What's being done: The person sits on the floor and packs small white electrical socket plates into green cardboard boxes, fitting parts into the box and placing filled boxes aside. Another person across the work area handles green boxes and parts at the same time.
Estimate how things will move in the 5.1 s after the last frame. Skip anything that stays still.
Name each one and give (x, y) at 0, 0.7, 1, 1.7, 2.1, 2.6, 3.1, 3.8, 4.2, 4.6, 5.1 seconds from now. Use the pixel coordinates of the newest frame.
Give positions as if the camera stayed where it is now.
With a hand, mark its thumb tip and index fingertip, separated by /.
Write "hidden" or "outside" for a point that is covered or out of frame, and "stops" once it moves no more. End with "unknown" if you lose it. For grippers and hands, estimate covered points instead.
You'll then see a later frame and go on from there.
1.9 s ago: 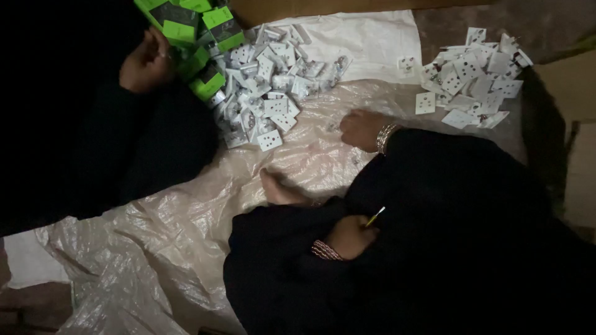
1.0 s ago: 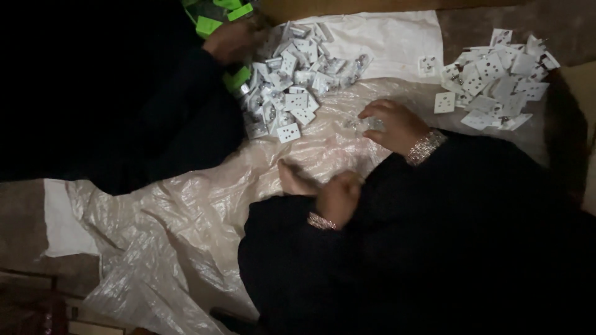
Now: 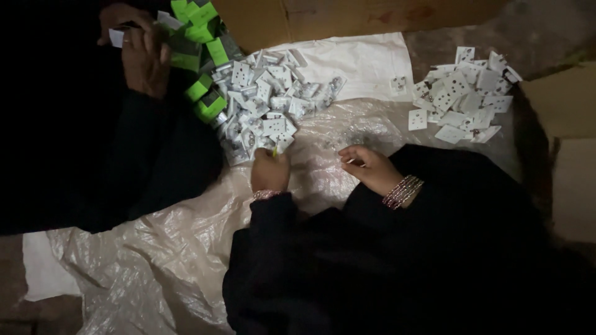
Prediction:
small yellow-handled screwdriver: (275, 152) (331, 171) (338, 172) hidden hidden hidden (348, 176) hidden hidden hidden hidden
white socket plate: hidden (351, 166) (356, 167) (356, 174) (363, 176) (354, 174) (363, 171) (361, 178) (349, 177) (351, 181) (356, 173)
left hand: (284, 146)/(269, 148) (326, 180)/(326, 176) (340, 177)/(336, 176) (368, 189)/(348, 197) (370, 194)/(354, 195) (360, 179)/(360, 202) (349, 185)/(349, 174) (369, 188)/(350, 196) (354, 181)/(343, 190) (364, 188)/(349, 195) (365, 190)/(348, 190)
right hand: (341, 166)/(339, 154) (348, 155)/(340, 155) (352, 155)/(347, 158) (348, 168)/(348, 167) (353, 150)/(347, 171) (352, 158)/(351, 161) (355, 146)/(353, 163) (348, 153)/(354, 167) (348, 164)/(340, 173) (341, 167)/(344, 184) (350, 148)/(345, 173)

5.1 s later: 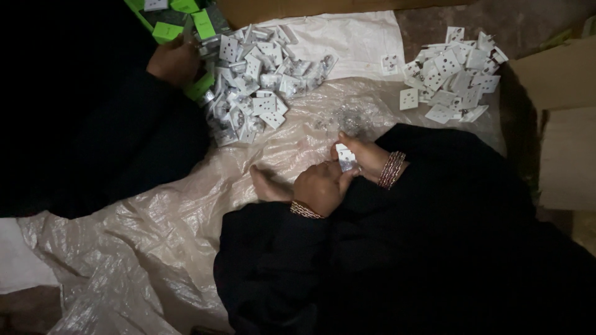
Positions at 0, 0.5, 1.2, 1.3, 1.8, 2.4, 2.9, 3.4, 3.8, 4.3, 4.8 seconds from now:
small yellow-handled screwdriver: hidden hidden hidden hidden (322, 159) (311, 155) (290, 150) (308, 154) (306, 155) (304, 156) hidden
white socket plate: (346, 156) (354, 141) (353, 140) (362, 130) (344, 147) (336, 158) (328, 156) (331, 153) (332, 156) (331, 154) (332, 150)
clear plastic wrapper: (348, 166) (345, 162) (341, 157) (337, 155) (335, 154) (319, 154) (307, 150) (315, 147) (317, 153) (314, 152) (310, 161)
left hand: (356, 172)/(338, 174) (351, 175)/(334, 166) (340, 159)/(340, 152) (327, 151)/(323, 146) (345, 152)/(334, 137) (323, 150)/(321, 150) (306, 147)/(307, 148) (322, 148)/(316, 156) (315, 153)/(312, 151) (316, 153)/(319, 154) (280, 150)/(294, 150)
right hand: (340, 132)/(335, 157) (356, 113)/(343, 134) (356, 109)/(341, 129) (369, 100)/(351, 119) (340, 121)/(330, 130) (326, 150)/(321, 146) (323, 150)/(318, 142) (322, 161)/(317, 143) (328, 167)/(322, 151) (325, 163)/(320, 144) (328, 156)/(324, 143)

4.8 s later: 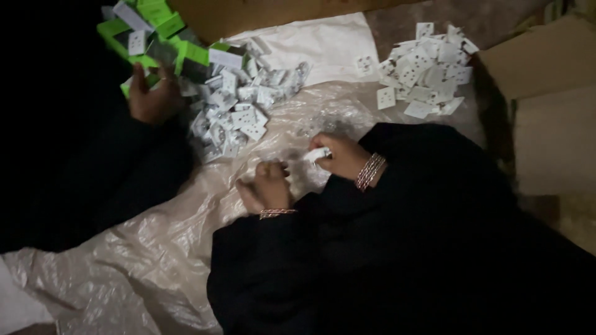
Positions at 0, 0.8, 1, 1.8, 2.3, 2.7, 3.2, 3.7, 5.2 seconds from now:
clear plastic wrapper: (298, 167) (310, 161) (311, 166) hidden hidden hidden hidden hidden hidden
white socket plate: hidden hidden hidden hidden hidden hidden (318, 160) (347, 164) (348, 162)
left hand: (266, 160)/(281, 158) (303, 164)/(304, 170) (312, 166)/(313, 167) (312, 154)/(307, 156) (263, 141)/(245, 128) (246, 137)/(239, 135) (328, 163)/(312, 148) (322, 173)/(323, 165) (357, 176)/(344, 185)
right hand: (314, 161)/(309, 148) (328, 151)/(316, 129) (322, 171)/(307, 155) (541, 67)/(559, 48) (339, 163)/(335, 143) (337, 167)/(333, 154) (330, 148)/(316, 144) (334, 143)/(326, 145) (339, 136)/(334, 156)

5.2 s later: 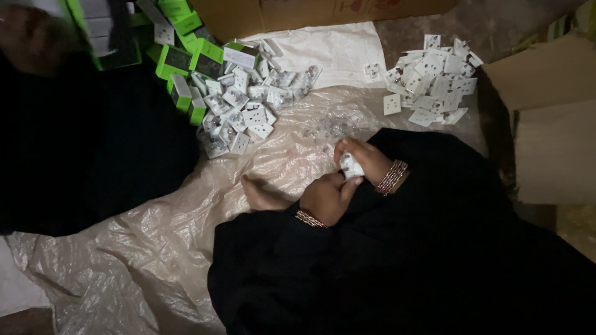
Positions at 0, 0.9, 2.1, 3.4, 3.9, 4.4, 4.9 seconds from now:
small yellow-handled screwdriver: hidden (336, 172) hidden hidden (304, 157) (312, 161) hidden
white socket plate: (351, 166) (349, 169) (338, 169) (348, 159) (352, 152) (337, 150) (336, 155)
clear plastic wrapper: hidden hidden hidden (350, 179) (328, 150) (321, 158) (309, 161)
left hand: (360, 180)/(346, 188) (361, 190)/(331, 178) (348, 177)/(334, 181) (346, 171)/(341, 163) (318, 158)/(313, 152) (324, 160)/(323, 152) (299, 158)/(299, 152)
right hand: (343, 140)/(337, 160) (338, 145)/(336, 162) (336, 152)/(332, 168) (340, 136)/(336, 158) (352, 128)/(347, 135) (330, 156)/(326, 144) (332, 160)/(327, 147)

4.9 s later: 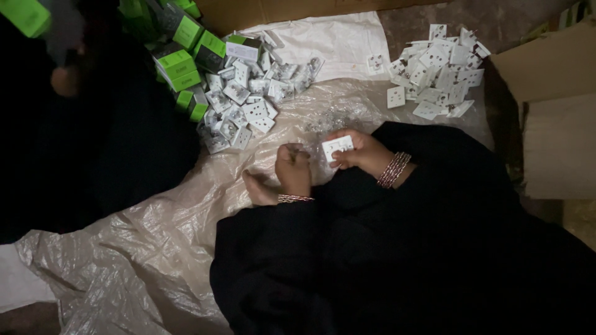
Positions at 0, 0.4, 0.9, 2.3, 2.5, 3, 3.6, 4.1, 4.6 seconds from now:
white socket plate: (338, 149) (337, 150) (335, 158) (331, 161) (335, 162) (337, 167) (331, 159) (327, 155) (332, 156)
clear plastic wrapper: (311, 155) (314, 157) hidden hidden hidden hidden (325, 171) (317, 160) (324, 163)
left hand: (301, 152)/(301, 146) (303, 155)/(308, 145) (336, 161)/(329, 151) (318, 156)/(318, 152) (324, 159)/(325, 154) (323, 161)/(325, 157) (320, 153)/(316, 164) (312, 150)/(311, 156) (324, 156)/(322, 158)
right hand: (334, 154)/(329, 141) (335, 160)/(331, 142) (336, 167)/(328, 152) (336, 164)/(319, 149) (339, 165)/(322, 144) (335, 169)/(322, 145) (333, 163)/(323, 152) (332, 148)/(327, 143) (332, 157)/(325, 147)

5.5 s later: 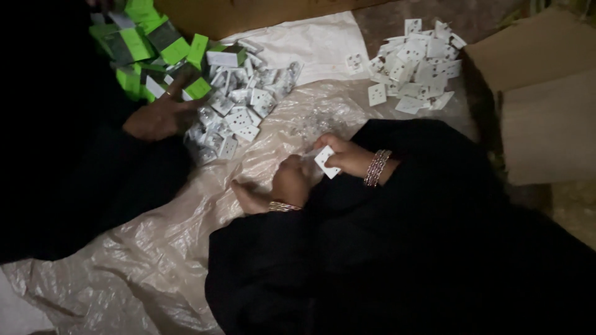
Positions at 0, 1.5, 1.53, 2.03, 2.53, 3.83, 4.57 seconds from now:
clear plastic wrapper: (308, 160) (319, 169) (319, 168) hidden hidden hidden hidden
left hand: (308, 160)/(302, 162) (312, 161)/(321, 171) (312, 162)/(321, 171) (292, 160)/(293, 167) (304, 165)/(297, 166) (345, 205)/(333, 205) (342, 199)/(332, 199)
right hand: (325, 162)/(312, 145) (320, 162)/(310, 161) (320, 162)/(310, 161) outside outside (319, 138)/(314, 139) (322, 138)/(320, 135)

